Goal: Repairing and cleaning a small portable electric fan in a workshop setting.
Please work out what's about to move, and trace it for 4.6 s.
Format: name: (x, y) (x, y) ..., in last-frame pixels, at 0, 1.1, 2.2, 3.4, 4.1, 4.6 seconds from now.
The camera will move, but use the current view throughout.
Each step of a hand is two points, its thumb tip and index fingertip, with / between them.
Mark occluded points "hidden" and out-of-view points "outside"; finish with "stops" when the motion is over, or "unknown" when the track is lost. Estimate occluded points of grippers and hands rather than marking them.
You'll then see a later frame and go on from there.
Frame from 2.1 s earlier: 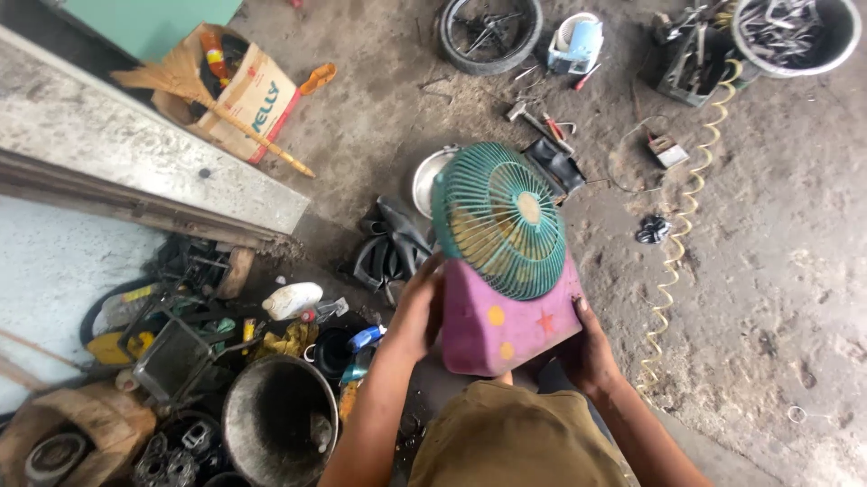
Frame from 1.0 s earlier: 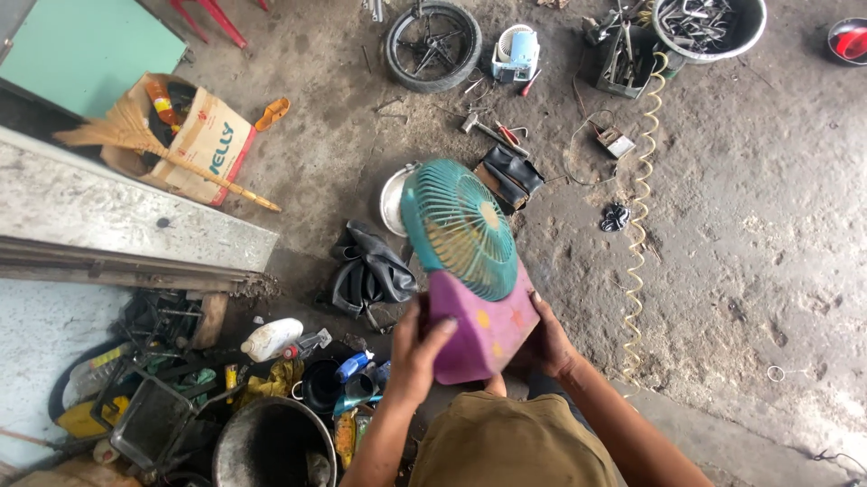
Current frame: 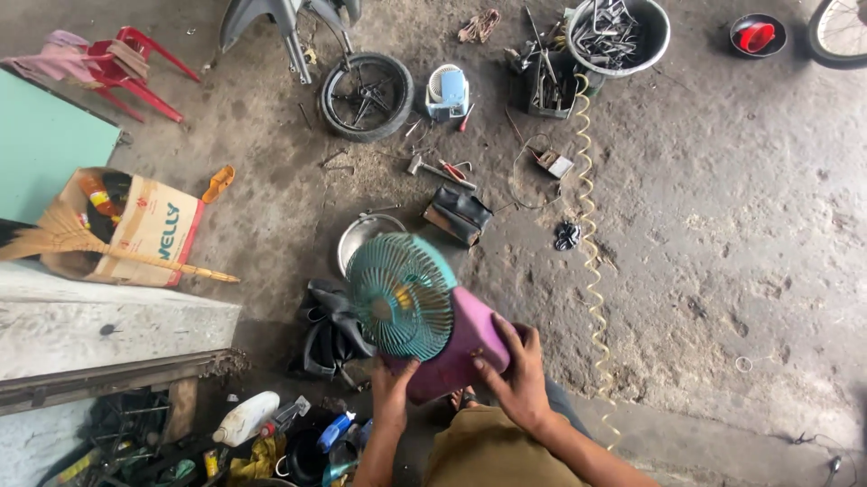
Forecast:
purple and teal fan with yellow blades: (423, 318) (356, 160) (383, 97) hidden (425, 91) (402, 80)
left hand: (414, 364)/(397, 344) (374, 188)/(372, 184) (393, 121)/(392, 115) unknown
right hand: (477, 362)/(497, 316) (448, 193)/(433, 176) (542, 137)/(545, 138) (463, 173)/(461, 172) (474, 100)/(476, 96) (484, 146)/(488, 148)

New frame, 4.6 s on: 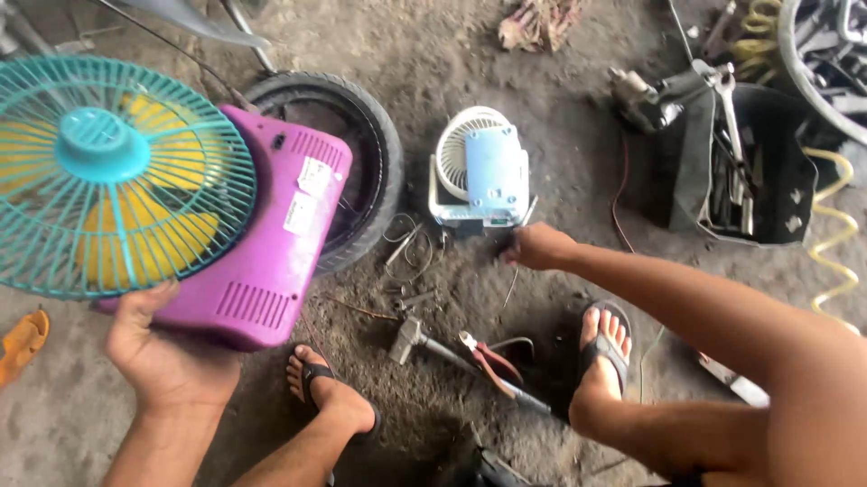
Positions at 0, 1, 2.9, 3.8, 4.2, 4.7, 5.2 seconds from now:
purple and teal fan with yellow blades: (176, 196) (149, 189) (37, 298) hidden hidden (341, 50) (361, 111)
small white and light blue fan: (481, 170) (470, 166) (533, 106) stops
small dark metal screwdriver: hidden hidden hidden (572, 458) (606, 426) (575, 409) (514, 374)
left hand: (161, 289)/(169, 243) (162, 278)/(158, 246) outside/(7, 338) unknown
right hand: (506, 254)/(515, 253) (519, 177)/(521, 186) (580, 188)/(572, 185) (569, 461)/(571, 458) (597, 423)/(603, 425) unknown

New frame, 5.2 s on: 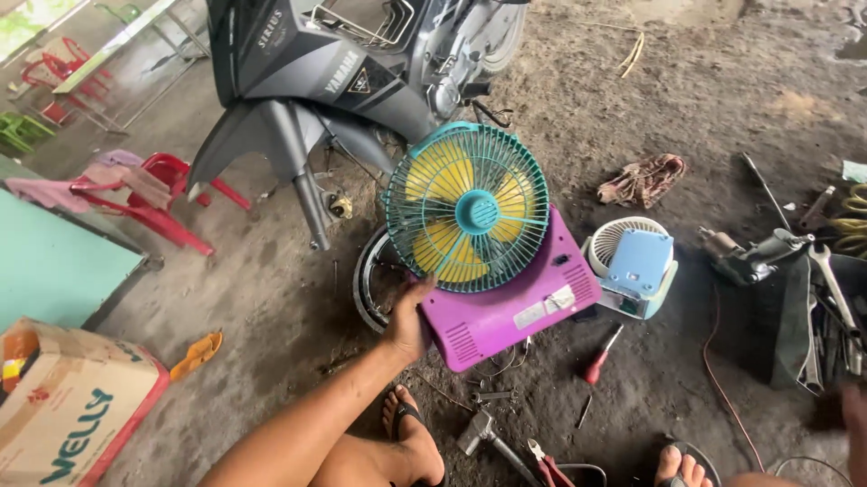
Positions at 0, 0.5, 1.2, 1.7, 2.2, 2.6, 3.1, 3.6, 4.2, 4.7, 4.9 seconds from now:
purple and teal fan with yellow blades: (488, 243) (468, 254) (462, 264) (462, 294) (476, 318) (469, 309) (477, 308) (484, 313) (497, 316) (508, 319) (509, 323)
small dark metal screwdriver: (585, 478) (464, 315) (440, 324) (458, 341) (460, 337) (461, 343) (450, 334) (457, 331) (487, 329) (498, 328) (499, 329)
left hand: (435, 277)/(432, 287) (426, 313)/(435, 301) (431, 321)/(437, 318) (439, 338)/(441, 320) (455, 350)/(446, 351) (450, 345)/(448, 330) (455, 343)/(444, 346) (459, 347)/(447, 344) (483, 326)/(474, 315) (486, 327)/(482, 308) (485, 330)/(483, 309)
right hand: (850, 361)/(804, 374) (477, 339)/(462, 318) (457, 352)/(440, 319) (470, 360)/(451, 335) (486, 342)/(462, 319) (481, 362)/(462, 328) (476, 341)/(456, 319) (480, 340)/(476, 338) (482, 332)/(492, 318) (503, 325)/(493, 326) (503, 323)/(494, 326)

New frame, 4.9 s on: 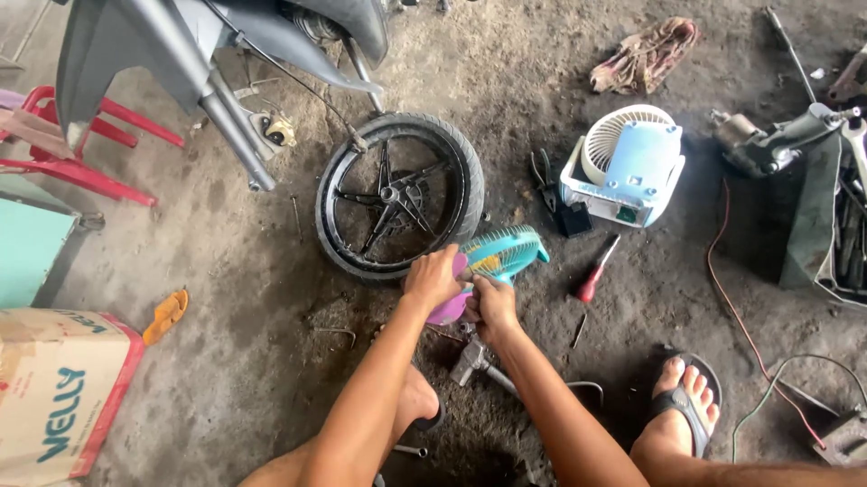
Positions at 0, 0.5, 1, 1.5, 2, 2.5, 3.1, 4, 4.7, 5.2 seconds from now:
left hand: (457, 279)/(454, 254) (459, 276)/(454, 255) (456, 277)/(449, 255) (455, 272)/(450, 252) (454, 271)/(449, 255) (465, 265)/(476, 258) (467, 267)/(470, 268) (466, 263)/(468, 265) (464, 266)/(466, 266) (466, 269)/(469, 253)
right hand: (475, 273)/(466, 276) (469, 277)/(464, 278) (467, 281)/(473, 273) (474, 264)/(471, 268) (478, 280)/(475, 261) (471, 277)/(479, 272) (478, 275)/(482, 285) (492, 247)/(481, 276) (472, 273)/(467, 279) (473, 283)/(482, 285)

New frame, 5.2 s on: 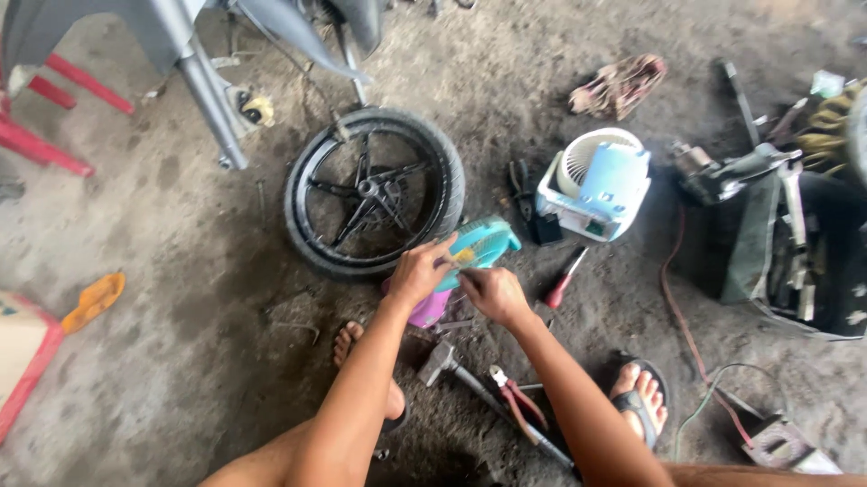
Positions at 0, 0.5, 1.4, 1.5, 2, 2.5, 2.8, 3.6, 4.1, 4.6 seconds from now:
small dark metal screwdriver: (463, 273) (486, 273) (467, 271) (467, 266) (478, 256) (472, 260) (472, 265) (469, 261) stops
left hand: (454, 267)/(458, 251) (457, 265)/(465, 234) (451, 264)/(461, 232) (451, 264)/(460, 233) (464, 266)/(464, 259) (462, 263)/(464, 253) (463, 261)/(462, 256) (461, 261)/(465, 247) (455, 260)/(459, 246) (457, 258)/(460, 259)
right hand: (462, 280)/(470, 283) (478, 287)/(483, 288) (468, 278)/(463, 277) (467, 274)/(462, 275) (475, 281)/(478, 279) (475, 284)/(481, 280) (468, 270)/(472, 269) (472, 258)/(470, 261) (461, 264)/(463, 267) (463, 270)/(462, 275)

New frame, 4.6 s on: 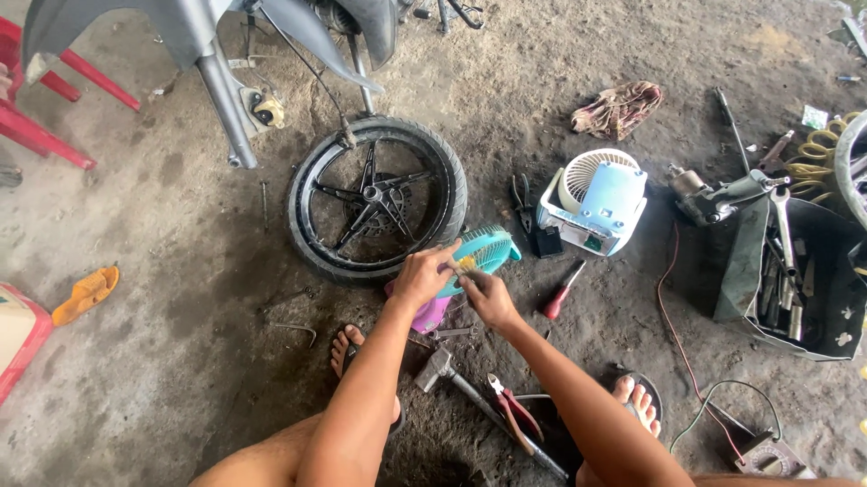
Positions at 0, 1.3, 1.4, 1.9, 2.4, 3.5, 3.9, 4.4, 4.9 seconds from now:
left hand: (453, 270)/(456, 271) (456, 269)/(455, 269) (457, 269)/(457, 268) (456, 268)/(457, 263) (456, 269)/(458, 261) (450, 275)/(438, 254) (452, 276)/(440, 255) (449, 271)/(452, 261) (450, 267)/(450, 254)
right hand: (458, 282)/(457, 287) (476, 265)/(469, 283) (464, 275)/(465, 283) (460, 279)/(459, 280) (454, 288)/(456, 283) (470, 289)/(468, 272) (465, 279)/(459, 278) (457, 287)/(460, 286) (459, 277)/(459, 277)

